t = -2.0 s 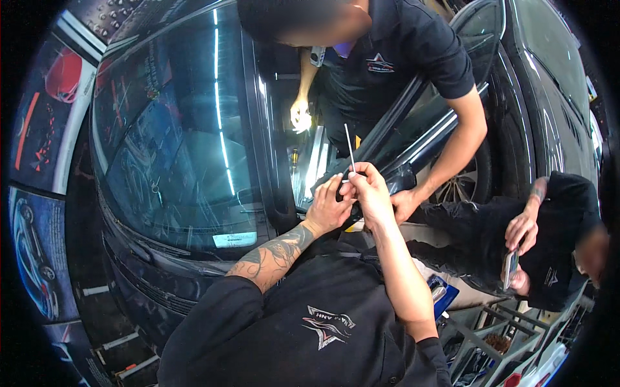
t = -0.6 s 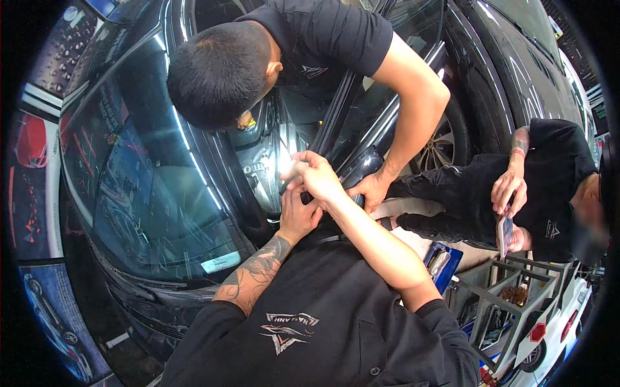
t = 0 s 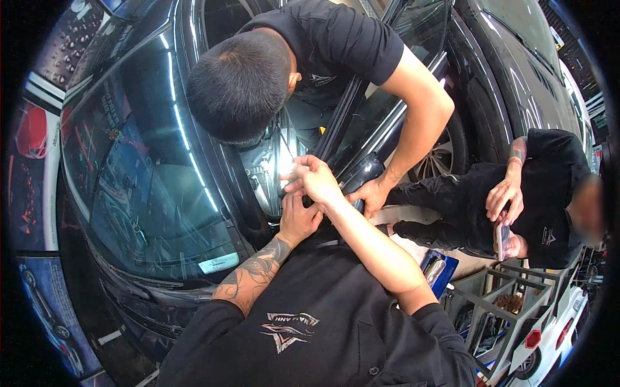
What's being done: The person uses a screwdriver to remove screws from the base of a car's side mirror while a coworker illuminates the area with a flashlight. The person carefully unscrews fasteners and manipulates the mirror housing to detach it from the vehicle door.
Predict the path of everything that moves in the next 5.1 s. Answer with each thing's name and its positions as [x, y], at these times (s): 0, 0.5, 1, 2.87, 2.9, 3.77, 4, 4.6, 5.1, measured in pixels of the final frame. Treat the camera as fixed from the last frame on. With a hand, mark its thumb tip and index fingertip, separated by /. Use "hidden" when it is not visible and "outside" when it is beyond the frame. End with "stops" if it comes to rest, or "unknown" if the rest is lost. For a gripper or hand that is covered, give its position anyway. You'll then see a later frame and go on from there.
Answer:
thin metal L-shaped key driver: [291, 156] [288, 151] [276, 134] [344, 258] [349, 259] [340, 228] [339, 224] [337, 220] [337, 219]
right hand: [294, 164]/[293, 162] [291, 163]/[291, 160] [282, 147]/[280, 145] [337, 254]/[337, 216] [342, 258]/[345, 218] [350, 238]/[348, 234] [351, 234]/[349, 229] [344, 228]/[344, 227] [345, 229]/[345, 227]

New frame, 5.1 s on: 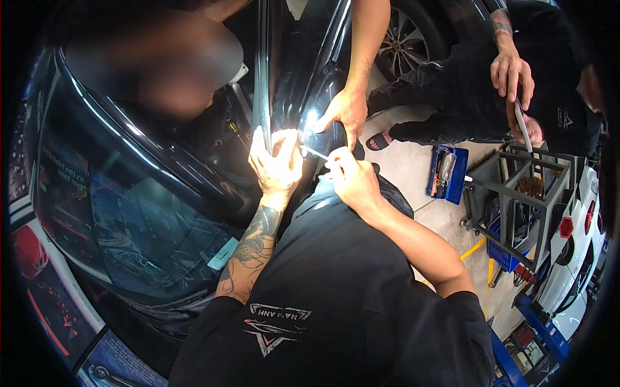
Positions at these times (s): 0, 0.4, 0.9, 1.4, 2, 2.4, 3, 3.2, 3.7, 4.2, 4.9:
left hand: [294, 151]/[293, 132] [297, 150]/[295, 134] [296, 150]/[294, 135] [297, 149]/[293, 133] [298, 149]/[292, 132] [297, 150]/[289, 132] [311, 160]/[315, 155] [309, 159]/[314, 156] [309, 153]/[315, 154] stops
right hand: [332, 162]/[332, 159] [332, 163]/[331, 160] [330, 159]/[328, 161] [325, 168]/[325, 164] [332, 162]/[327, 163] [336, 157]/[332, 162] [337, 161]/[337, 163] [335, 169]/[340, 164] [335, 169]/[328, 173] [338, 164]/[334, 173] [330, 173]/[335, 174]

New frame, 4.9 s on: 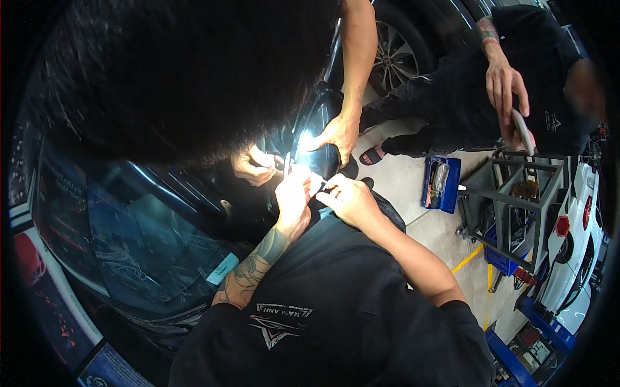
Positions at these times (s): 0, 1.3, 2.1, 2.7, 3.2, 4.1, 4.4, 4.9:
thin metal L-shaped key driver: [316, 182] [316, 179] [316, 178] [313, 177] [305, 177] [303, 172] [308, 176] [313, 171]
left hand: [302, 171]/[307, 170] [302, 170]/[308, 171] [302, 169]/[309, 170] [299, 167]/[305, 171] [288, 162]/[294, 169] [286, 158]/[294, 163] [290, 161]/[298, 166] [304, 162]/[311, 168]
right hand: [323, 190]/[328, 190] [323, 191]/[328, 186] [327, 180]/[326, 191] [325, 181]/[328, 185] [315, 185]/[321, 181] [314, 178]/[320, 175] [314, 183]/[322, 181] [321, 188]/[329, 178]

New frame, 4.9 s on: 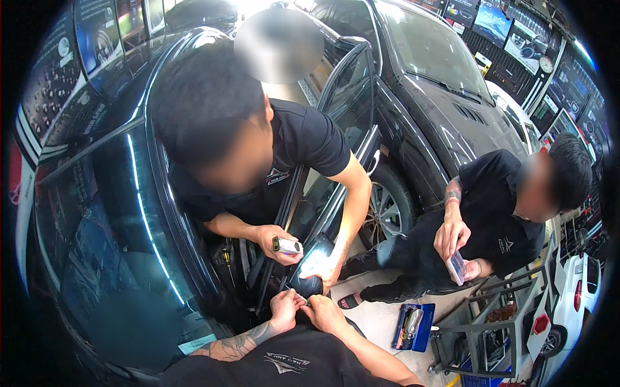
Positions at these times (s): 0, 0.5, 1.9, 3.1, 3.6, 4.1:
right hand: [302, 307]/[310, 302] [306, 305]/[314, 301] [305, 306]/[313, 304] [306, 301]/[312, 303] [307, 296]/[304, 307] [313, 304]/[316, 302]

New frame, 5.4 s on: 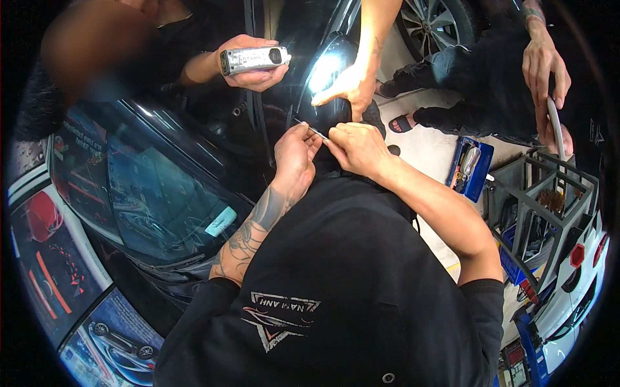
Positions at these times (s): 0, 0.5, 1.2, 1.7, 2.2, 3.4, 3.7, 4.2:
thin metal L-shaped key driver: [315, 132] [316, 133] [340, 157] [335, 136] [332, 136] stops
left hand: [303, 123]/[309, 124] [302, 124]/[307, 127] [334, 150]/[336, 147] [323, 134]/[326, 128] [319, 133]/[327, 128] [324, 130]/[326, 126] [324, 132]/[329, 129] [326, 128]/[333, 127]
right hand: [329, 142]/[339, 140] [328, 148]/[339, 142] [355, 172]/[357, 167] [355, 146]/[355, 141] [351, 146]/[350, 143] [351, 146]/[353, 137] [352, 136]/[352, 147] [350, 140]/[349, 150]

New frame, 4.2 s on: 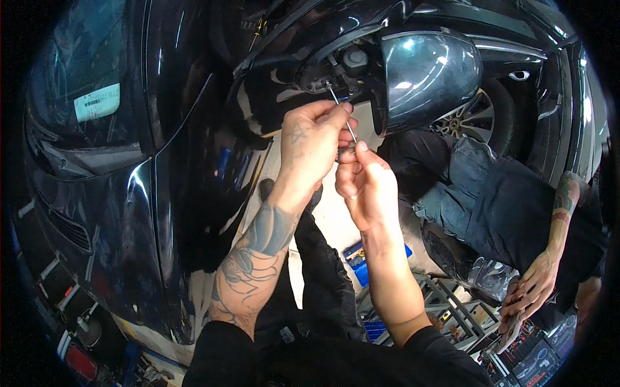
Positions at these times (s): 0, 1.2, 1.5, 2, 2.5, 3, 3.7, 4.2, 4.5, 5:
thin metal L-shaped key driver: [343, 116] [352, 127] [350, 127] [352, 126] [353, 129] [359, 130] stops
left hand: [348, 106]/[353, 113] [355, 116]/[355, 127] [355, 118]/[355, 128] [352, 116]/[358, 126] [355, 118]/[360, 127] [356, 117]/[359, 127] [357, 114]/[361, 132] [360, 113]/[363, 132] [359, 114]/[361, 128] [359, 114]/[359, 133]
right hand: [361, 146]/[347, 156] [352, 164]/[352, 172] [361, 158]/[359, 156] [362, 162]/[367, 153] [365, 159]/[354, 164] [372, 150]/[361, 155] [369, 161]/[366, 160] [374, 152]/[364, 159] [361, 161]/[368, 153] [375, 159]/[371, 160]

